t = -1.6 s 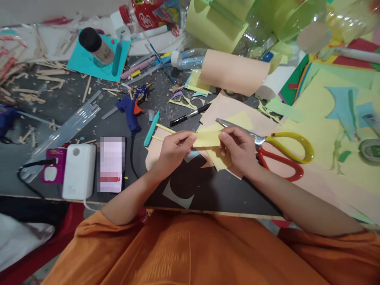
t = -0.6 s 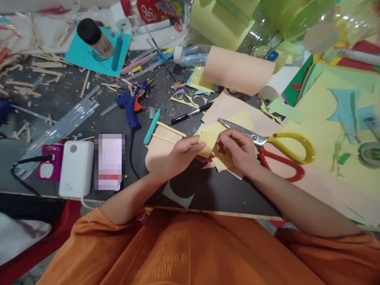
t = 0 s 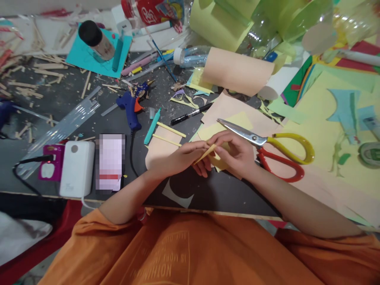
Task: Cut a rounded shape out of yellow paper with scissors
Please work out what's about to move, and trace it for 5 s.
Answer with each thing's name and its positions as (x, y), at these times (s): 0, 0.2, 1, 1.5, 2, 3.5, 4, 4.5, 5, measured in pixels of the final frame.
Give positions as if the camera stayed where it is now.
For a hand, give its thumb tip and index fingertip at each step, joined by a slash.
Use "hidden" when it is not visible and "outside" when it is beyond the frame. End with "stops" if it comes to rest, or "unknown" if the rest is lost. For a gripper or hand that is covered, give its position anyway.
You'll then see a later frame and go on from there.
small folded yellow paper piece: (205, 154) (208, 145) (207, 147) (206, 147) (205, 145) stops
black pen: (191, 114) (191, 114) (191, 114) (191, 114) (191, 114) (315, 53) (239, 167) (226, 172) (262, 155)
larger yellow paper sheet: (229, 138) (229, 138) (229, 138) (229, 138) (236, 141) (250, 135) stops
left hand: (216, 148)/(213, 159) (210, 139)/(209, 151) (216, 177)/(205, 191) (203, 167)/(208, 159) (205, 168)/(208, 158) (205, 171)/(210, 157) (209, 170)/(211, 156) (207, 166)/(210, 150) (210, 173)/(210, 151)
right hand: (215, 147)/(215, 150) (218, 138)/(219, 140) (212, 137)/(208, 140) (210, 137)/(204, 140) (219, 147)/(216, 126) (254, 67)/(253, 76) (223, 157)/(213, 153) (216, 171)/(209, 156) (230, 139)/(222, 142)

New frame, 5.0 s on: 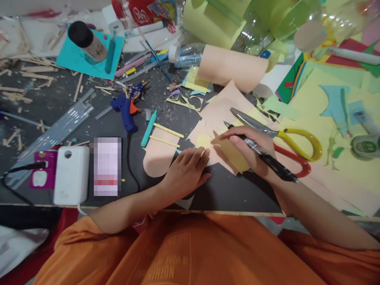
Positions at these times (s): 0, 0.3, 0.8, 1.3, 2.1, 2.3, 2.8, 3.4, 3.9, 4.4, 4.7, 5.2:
black pen: (261, 153) (239, 158) (235, 159) (250, 147) (236, 146) (236, 146) (236, 145) (232, 148) (242, 144) (252, 142) (244, 141) (245, 140)
left hand: (209, 173)/(208, 151) (210, 173)/(208, 152) (209, 172)/(209, 160) (207, 169)/(210, 155) stops
right hand: (228, 138)/(220, 141) (216, 144)/(208, 145) (215, 148)/(207, 148) (226, 132)/(223, 133) (205, 144)/(207, 148) (205, 145)/(206, 149) (207, 143)/(208, 147) (206, 143)/(207, 148) (213, 138)/(215, 144) (218, 136)/(222, 142) stops

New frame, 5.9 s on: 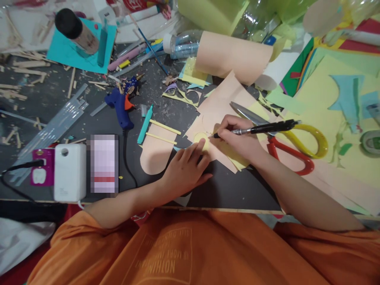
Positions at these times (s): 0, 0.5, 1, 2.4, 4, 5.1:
small folded yellow paper piece: (201, 139) (201, 139) (202, 141) (194, 135) (194, 134) (175, 121)
black pen: (254, 130) (256, 131) (221, 132) (228, 131) stops
larger yellow paper sheet: (242, 146) (242, 146) (242, 146) (242, 146) hidden (188, 123)
left hand: (207, 171)/(205, 155) (201, 159)/(203, 154) (197, 154)/(201, 153) (201, 138)/(210, 145) (200, 134)/(212, 145) (179, 119)/(190, 122)
right hand: (218, 133)/(222, 138) (216, 121)/(216, 129) (224, 122)/(211, 121) (276, 140)/(275, 119) unknown

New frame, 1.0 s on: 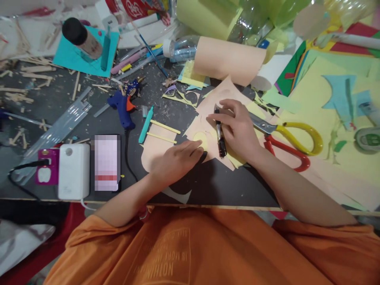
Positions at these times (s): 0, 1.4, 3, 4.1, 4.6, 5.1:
small folded yellow paper piece: (201, 140) (193, 134) (193, 133) (174, 120) (186, 128) (195, 136)
scissors with red and yellow handles: (273, 131) (272, 130) hidden hidden hidden (231, 163)
larger yellow paper sheet: (239, 149) (239, 149) hidden (187, 122) stops
left hand: (196, 152)/(200, 152) (200, 137)/(208, 143) (198, 133)/(210, 143) (178, 118)/(189, 122) (187, 130)/(201, 134) (199, 136)/(213, 144)
right hand: (222, 121)/(209, 121) (272, 138)/(271, 118) unknown

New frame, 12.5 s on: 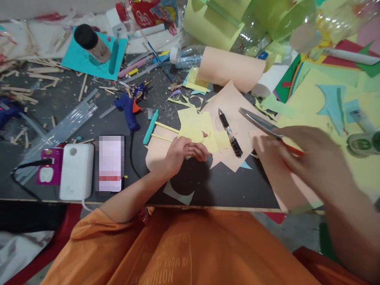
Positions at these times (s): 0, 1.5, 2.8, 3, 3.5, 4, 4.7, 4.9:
small folded yellow paper piece: (195, 138) (188, 131) (190, 135) (188, 131) (188, 126) stops
scissors with red and yellow handles: (280, 135) (300, 142) stops
larger yellow paper sheet: (201, 128) (225, 116) (232, 133) (233, 134) (233, 134) (230, 136) (226, 149) (224, 148)
left hand: (193, 142)/(207, 140) (192, 132)/(202, 132) (194, 138)/(199, 134) (193, 135)/(191, 133) (189, 131)/(192, 128) (189, 130)/(193, 130) (191, 123)/(188, 132) (190, 122)/(187, 131)
right hand: (273, 144)/(267, 136) (245, 129)/(249, 132) (237, 115)/(240, 113) (236, 113)/(242, 113) (235, 114)/(236, 115) (227, 124)/(232, 117) (220, 142)/(215, 126) (220, 140)/(216, 130)

